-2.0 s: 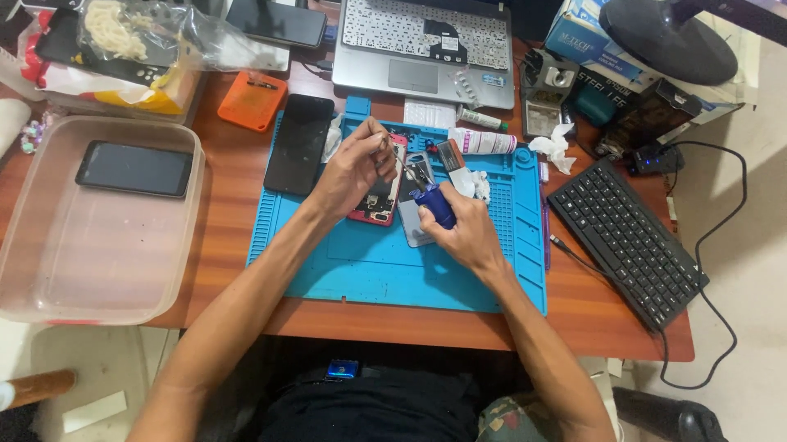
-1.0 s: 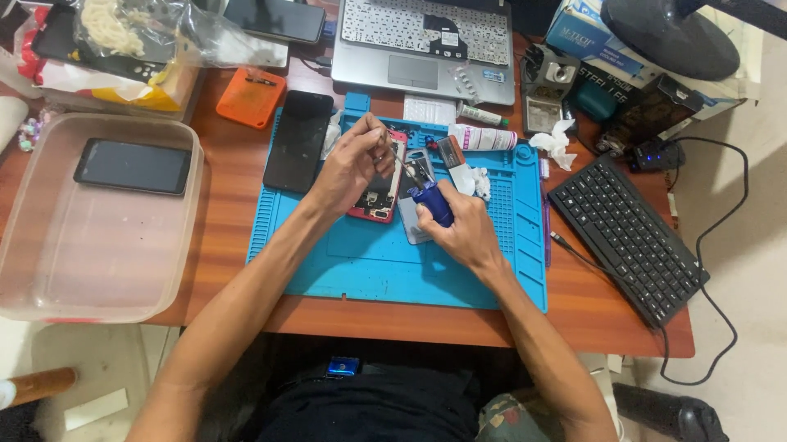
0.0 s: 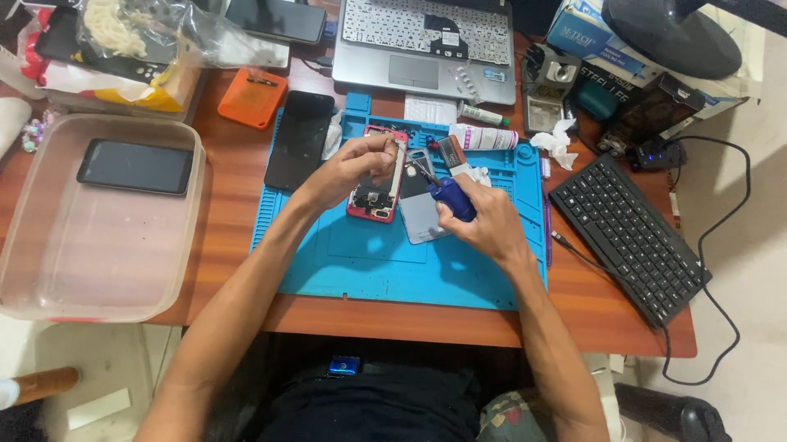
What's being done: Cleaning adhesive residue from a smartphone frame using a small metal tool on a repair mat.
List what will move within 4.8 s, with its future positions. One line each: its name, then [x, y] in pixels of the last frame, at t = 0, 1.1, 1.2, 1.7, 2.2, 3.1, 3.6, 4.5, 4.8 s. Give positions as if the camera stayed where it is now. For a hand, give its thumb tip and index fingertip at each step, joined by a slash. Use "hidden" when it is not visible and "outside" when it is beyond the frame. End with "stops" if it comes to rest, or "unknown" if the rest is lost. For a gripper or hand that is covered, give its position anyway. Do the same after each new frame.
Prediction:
blue electric screwdriver: [454, 199] [455, 201] [461, 193] [510, 172] [507, 174] [508, 180] [509, 183] [507, 203] [507, 203]
thin metal screwdriver: [427, 177] [427, 177] [427, 177] [427, 177] [427, 177] [427, 177] [427, 177] [439, 191] [431, 194]
left hand: [393, 160]/[387, 169] [396, 161]/[393, 173] [395, 156]/[391, 166] [419, 180]/[415, 181] [414, 178]/[415, 176] [404, 171]/[410, 173] [393, 160]/[401, 162] [383, 153]/[388, 149] [378, 147]/[384, 141]
right hand: [437, 207]/[446, 197] [435, 209]/[446, 195] [439, 203]/[453, 188] [494, 173]/[510, 175] [491, 171]/[510, 171] [491, 179]/[519, 176] [494, 179]/[520, 176] [436, 200]/[438, 183] [428, 205]/[427, 189]

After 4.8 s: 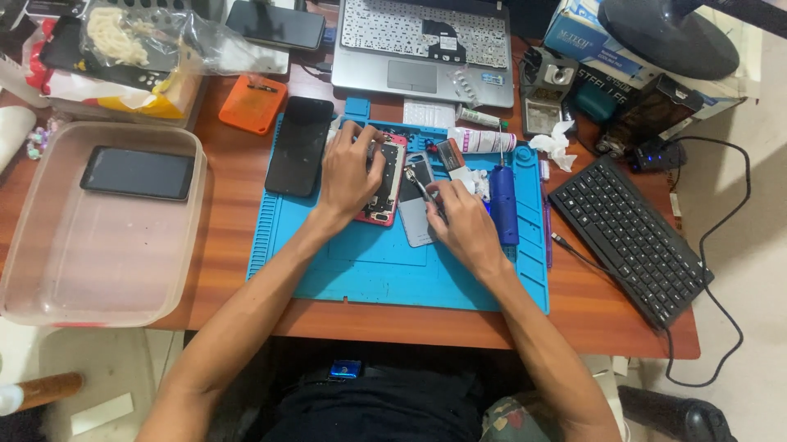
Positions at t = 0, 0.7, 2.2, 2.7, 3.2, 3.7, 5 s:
red phone frame: [386, 180] [385, 175] [399, 178] [376, 155] [366, 154] [360, 148] [402, 160]
phone body with black screen and battery: hidden hidden hidden hidden hidden [370, 147] [386, 154]
thin metal screwdriver: [429, 196] [446, 192] [451, 193] [463, 203] stops
left hand: [378, 150]/[383, 144] [406, 176]/[375, 132] [405, 163]/[396, 138] [372, 130]/[366, 115] [337, 114]/[378, 122] [349, 111]/[372, 111] [409, 164]/[375, 107]
right hand: [428, 207]/[426, 191] [449, 203]/[449, 187] [442, 188]/[451, 177] [410, 237]/[408, 241] unknown

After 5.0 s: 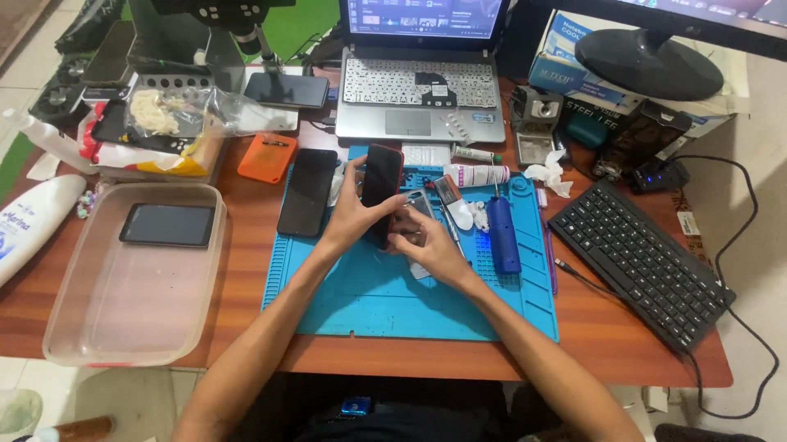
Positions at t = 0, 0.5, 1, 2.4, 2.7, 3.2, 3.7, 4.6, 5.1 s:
red phone frame: [393, 199] [397, 196] [397, 196] [406, 221] [404, 221] [409, 223] [409, 211] [371, 189] [374, 188]
phone body with black screen and battery: [380, 194] [381, 194] [380, 196] [392, 216] [390, 216] [396, 218] [407, 193] [366, 195] [369, 195]
left hand: [402, 201]/[370, 153] [407, 201]/[367, 153] [410, 203]/[363, 155] [417, 206]/[397, 182] [425, 219]/[393, 178] [422, 239]/[400, 187] [414, 206]/[372, 143] [362, 165]/[348, 155] [369, 165]/[350, 155]
right hand: [391, 238]/[384, 209] [392, 237]/[389, 203] [394, 244]/[387, 210] [425, 204]/[418, 178] [425, 204]/[416, 183] [425, 211]/[415, 193] [435, 194]/[435, 179] [397, 233]/[389, 201] [401, 236]/[395, 195]

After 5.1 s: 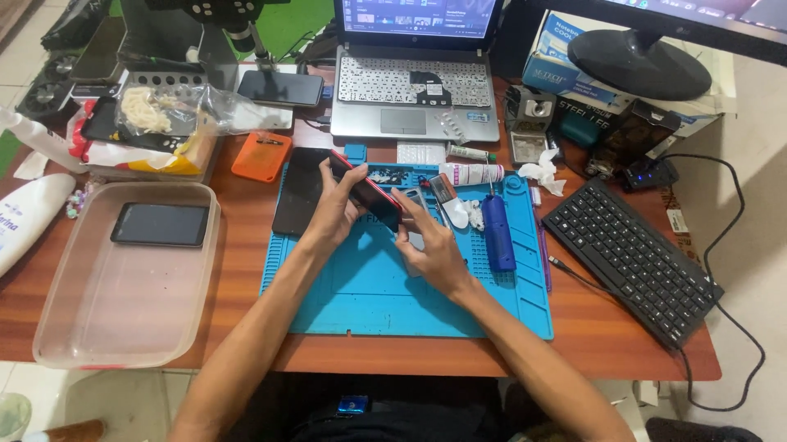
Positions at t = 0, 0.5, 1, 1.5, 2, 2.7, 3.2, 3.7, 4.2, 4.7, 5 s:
red phone frame: [370, 187] [373, 187] [370, 186] [374, 191] [375, 189] [399, 191] [418, 212] [425, 217] [427, 223] [378, 193] [379, 189]
phone body with black screen and battery: [365, 194] [368, 195] [364, 192] [366, 194] [366, 192] [384, 192] [401, 211] [405, 217] [408, 220] [383, 194] [377, 189]
left hand: [365, 163]/[346, 154] [374, 167]/[343, 154] [376, 168]/[340, 149] [382, 173]/[342, 150] [388, 176]/[346, 143] [388, 181]/[369, 154] [415, 212]/[395, 162] [428, 240]/[403, 166] [430, 245]/[411, 169] [383, 194]/[390, 168] [385, 196]/[382, 155]
right hand: [398, 234]/[391, 194] [403, 223]/[394, 193] [403, 223]/[394, 198] [401, 223]/[393, 208] [400, 229]/[392, 217] [407, 231]/[400, 212] [420, 214]/[421, 202] [431, 206]/[438, 160] [443, 192]/[435, 179] [401, 216]/[403, 188] [380, 237]/[384, 192]

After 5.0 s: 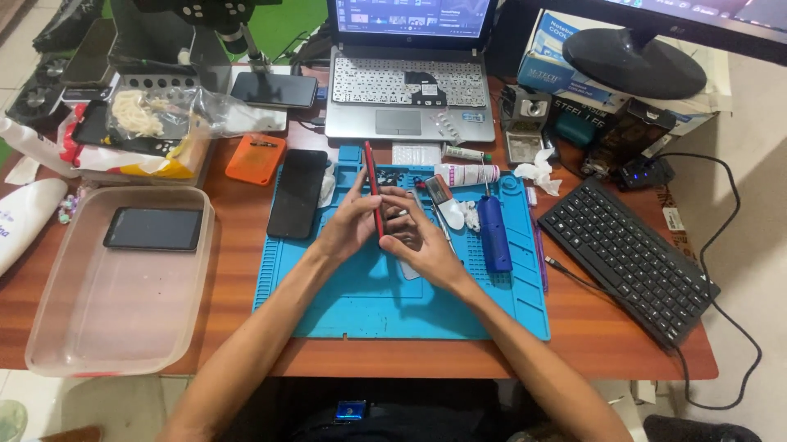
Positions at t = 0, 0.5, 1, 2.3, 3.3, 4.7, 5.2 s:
red phone frame: [374, 192] [378, 193] [386, 196] [391, 194] [395, 185] [400, 201] [399, 199]
phone body with black screen and battery: [371, 192] [375, 193] [379, 199] [375, 198] [358, 200] stops
left hand: [379, 199]/[376, 157] [387, 205]/[366, 146] [386, 199]/[369, 151] [381, 199]/[376, 156] [352, 198]/[367, 176] [352, 203]/[367, 176] [358, 201]/[369, 177]
right hand: [374, 240]/[379, 194] [379, 241]/[382, 193] [389, 229]/[390, 189] [403, 223]/[396, 194] [415, 214]/[405, 189] [391, 229]/[390, 197] [389, 228]/[389, 195]

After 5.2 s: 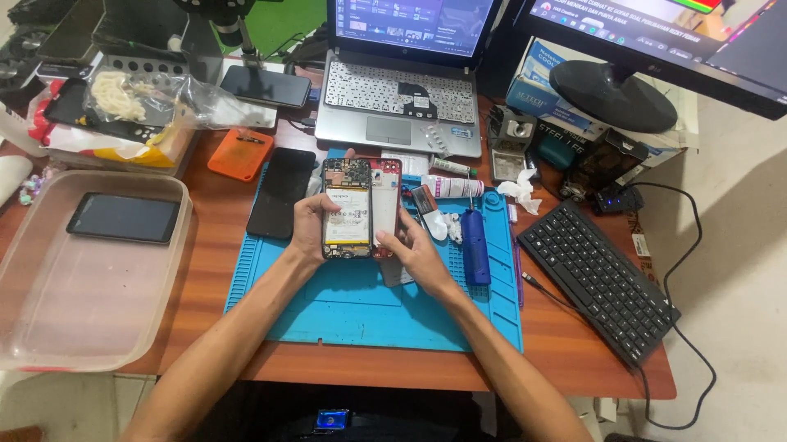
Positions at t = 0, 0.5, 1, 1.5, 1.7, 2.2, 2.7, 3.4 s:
red phone frame: [385, 207] [386, 210] [387, 201] [433, 195] [398, 225] [386, 243] stops
phone body with black screen and battery: [347, 207] [349, 210] [342, 204] [333, 199] [328, 197] [326, 197] [329, 200] [331, 200]
left hand: [343, 206]/[356, 183] [365, 180]/[362, 173] [345, 184]/[348, 157] [333, 179]/[346, 169] [326, 175]/[342, 168] [325, 172]/[336, 165] [333, 172]/[335, 167] [332, 179]/[327, 147]
right hand: [372, 235]/[375, 203] [371, 236]/[372, 209] [395, 221]/[390, 202] [434, 208]/[441, 187] [402, 217]/[404, 200] [403, 228]/[404, 213] [398, 229]/[405, 213] [376, 246]/[398, 207]

